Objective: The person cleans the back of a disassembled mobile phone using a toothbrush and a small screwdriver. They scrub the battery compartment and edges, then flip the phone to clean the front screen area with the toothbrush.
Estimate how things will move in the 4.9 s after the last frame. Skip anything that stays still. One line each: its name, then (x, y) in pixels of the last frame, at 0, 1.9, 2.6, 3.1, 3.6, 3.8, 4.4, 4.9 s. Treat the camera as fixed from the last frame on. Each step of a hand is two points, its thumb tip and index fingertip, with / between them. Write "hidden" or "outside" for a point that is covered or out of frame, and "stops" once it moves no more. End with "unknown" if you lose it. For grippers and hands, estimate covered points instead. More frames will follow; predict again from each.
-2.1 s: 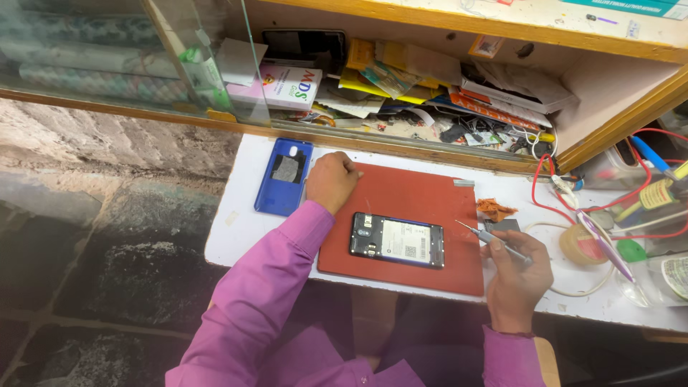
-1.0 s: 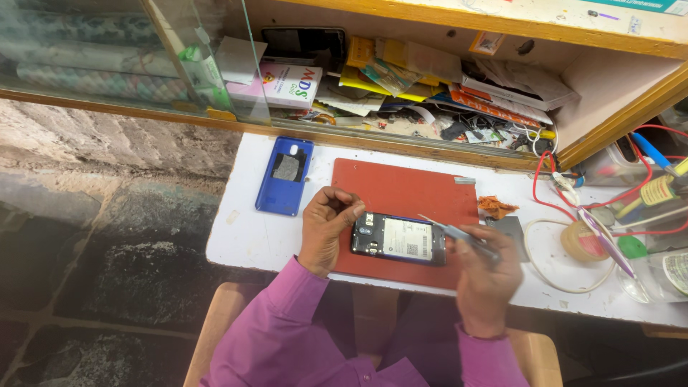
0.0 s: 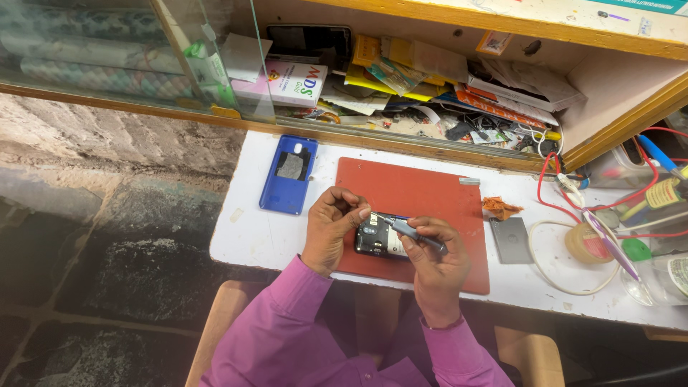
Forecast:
small grey precision screwdriver: (410, 230) (388, 207) (379, 207) (376, 205) stops
left hand: (366, 212)/(351, 202) (320, 192)/(328, 191) (320, 192)/(328, 191) (322, 192)/(328, 191) (328, 196)/(329, 191) (332, 199)/(329, 190) (347, 208)/(341, 190) (343, 212)/(338, 190)
right hand: (407, 242)/(421, 232) (379, 217)/(380, 197) (370, 219)/(369, 201) (374, 215)/(370, 195) (356, 209)/(357, 196) (357, 217)/(353, 196) (358, 212)/(360, 197) (361, 217)/(357, 199)

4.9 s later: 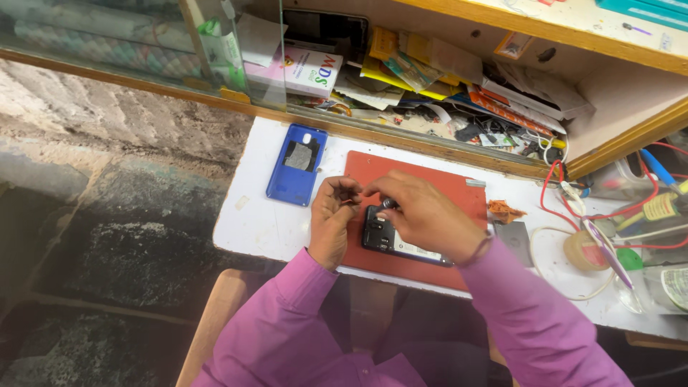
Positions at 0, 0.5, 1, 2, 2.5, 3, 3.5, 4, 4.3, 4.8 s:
small grey precision screwdriver: (388, 204) (388, 203) (384, 206) (388, 202) (387, 205) (385, 205) (487, 229) (495, 240) stops
left hand: (355, 209)/(352, 186) (354, 210)/(352, 187) (352, 208)/(350, 185) (352, 210)/(350, 186) (351, 210)/(350, 187) (352, 209)/(351, 187) (356, 193)/(357, 183) (357, 177)/(362, 160) (360, 172)/(360, 163) (371, 157)/(363, 158)
right hand: (377, 216)/(374, 197) (376, 214)/(370, 188) (372, 217)/(366, 192) (376, 211)/(374, 189) (374, 212)/(376, 190) (377, 213)/(371, 195) (485, 231)/(499, 221) (496, 242)/(508, 235) stops

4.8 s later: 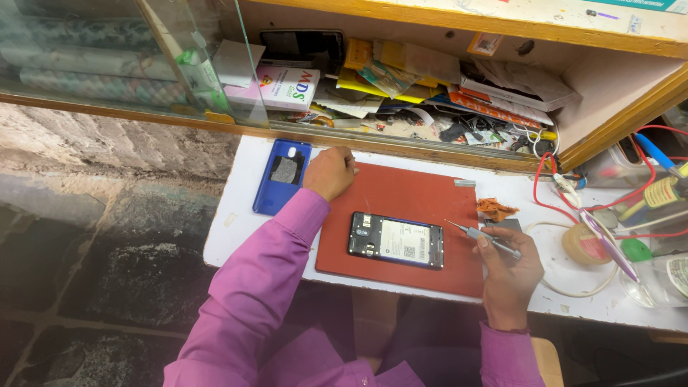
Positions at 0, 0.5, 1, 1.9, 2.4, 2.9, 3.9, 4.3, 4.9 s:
small grey precision screwdriver: (484, 238) (484, 238) (489, 243) (413, 219) (404, 221) (401, 222) (437, 242) (409, 250) (399, 241)
left hand: (355, 166)/(348, 167) (357, 169)/(344, 168) (357, 174)/(350, 174) (362, 194)/(350, 182) (363, 197)/(353, 183) (362, 196)/(352, 184) (360, 269)/(354, 203) stops
right hand: (482, 239)/(495, 231) (484, 239)/(496, 232) (486, 244)/(500, 238) (414, 227)/(425, 218) (403, 231)/(412, 221) (397, 231)/(404, 224) (433, 249)/(457, 225) (407, 258)/(424, 232) (398, 248)/(411, 223)

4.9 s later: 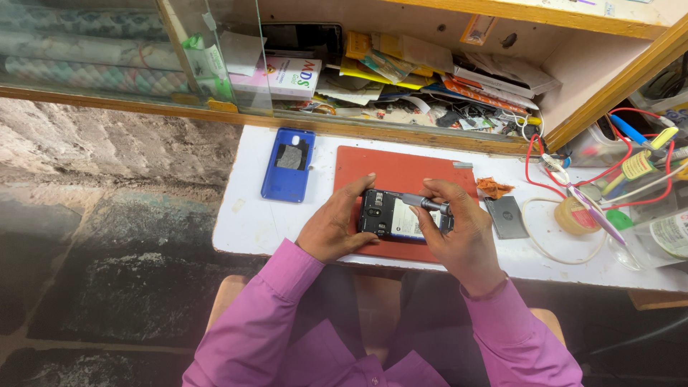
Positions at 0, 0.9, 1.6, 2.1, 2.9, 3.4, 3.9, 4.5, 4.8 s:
small grey precision screwdriver: (417, 201) (405, 190) (393, 173) (388, 173) stops
left hand: (375, 243)/(370, 175) (375, 242)/(369, 174) (371, 239)/(359, 186) (362, 231)/(352, 218) stops
right hand: (415, 210)/(429, 182) (399, 197)/(401, 178) (382, 180)/(381, 160) (380, 174)/(381, 157) (376, 175)/(379, 161) (376, 175)/(377, 158) (375, 174)/(377, 159) (373, 178)/(376, 164) (375, 180)/(376, 162)

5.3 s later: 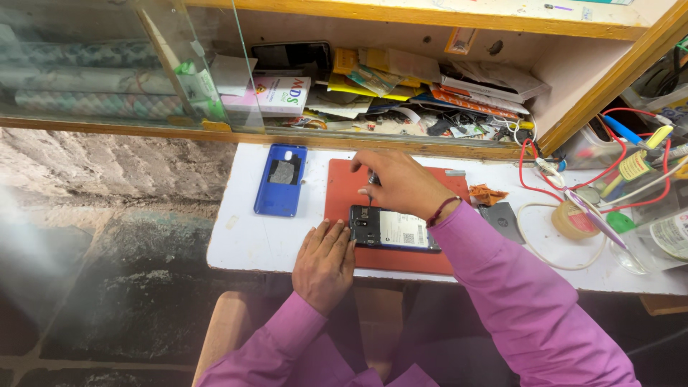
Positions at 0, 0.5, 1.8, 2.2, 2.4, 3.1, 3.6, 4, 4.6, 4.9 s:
small grey precision screwdriver: (373, 183) (451, 192) (479, 206) (412, 208) (413, 208) (411, 210) (413, 206) (406, 205) (400, 217) (389, 211)
left hand: (350, 242)/(346, 229) (343, 220)/(341, 211) (357, 190)/(347, 186) (370, 203)/(360, 192) (368, 201)/(358, 191) (368, 201)/(357, 191) (366, 196)/(359, 189) (366, 252)/(351, 195) (366, 252)/(354, 188) (365, 252)/(352, 186)
right hand: (360, 190)/(359, 169) (447, 190)/(455, 180) (474, 210)/(487, 202) (413, 213)/(423, 202) (414, 214)/(423, 202) (413, 213)/(420, 201) (418, 212)/(428, 197) (412, 211)/(426, 195) (402, 225)/(410, 210) (390, 220)/(397, 204)

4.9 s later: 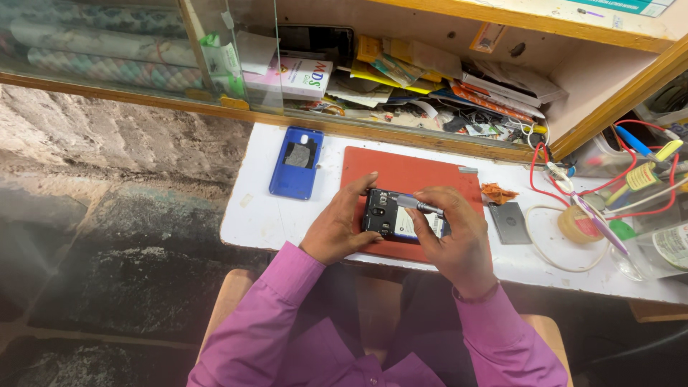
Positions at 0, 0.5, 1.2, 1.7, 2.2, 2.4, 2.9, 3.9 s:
small grey precision screwdriver: (412, 202) (411, 198) (459, 219) (471, 210) (458, 203) (430, 198) (413, 193) (381, 176)
left hand: (379, 242)/(373, 175) (380, 240)/(371, 172) (384, 242)/(370, 174) (382, 240)/(371, 173) (383, 240)/(370, 171) (382, 240)/(369, 171) (384, 241)/(371, 172) (379, 238)/(368, 190)
right hand: (411, 212)/(421, 196) (414, 206)/(423, 191) (458, 226)/(478, 213) (470, 218)/(492, 204) (456, 210)/(472, 194) (429, 206)/(440, 190) (411, 200)/(419, 185) (372, 174)/(377, 164)

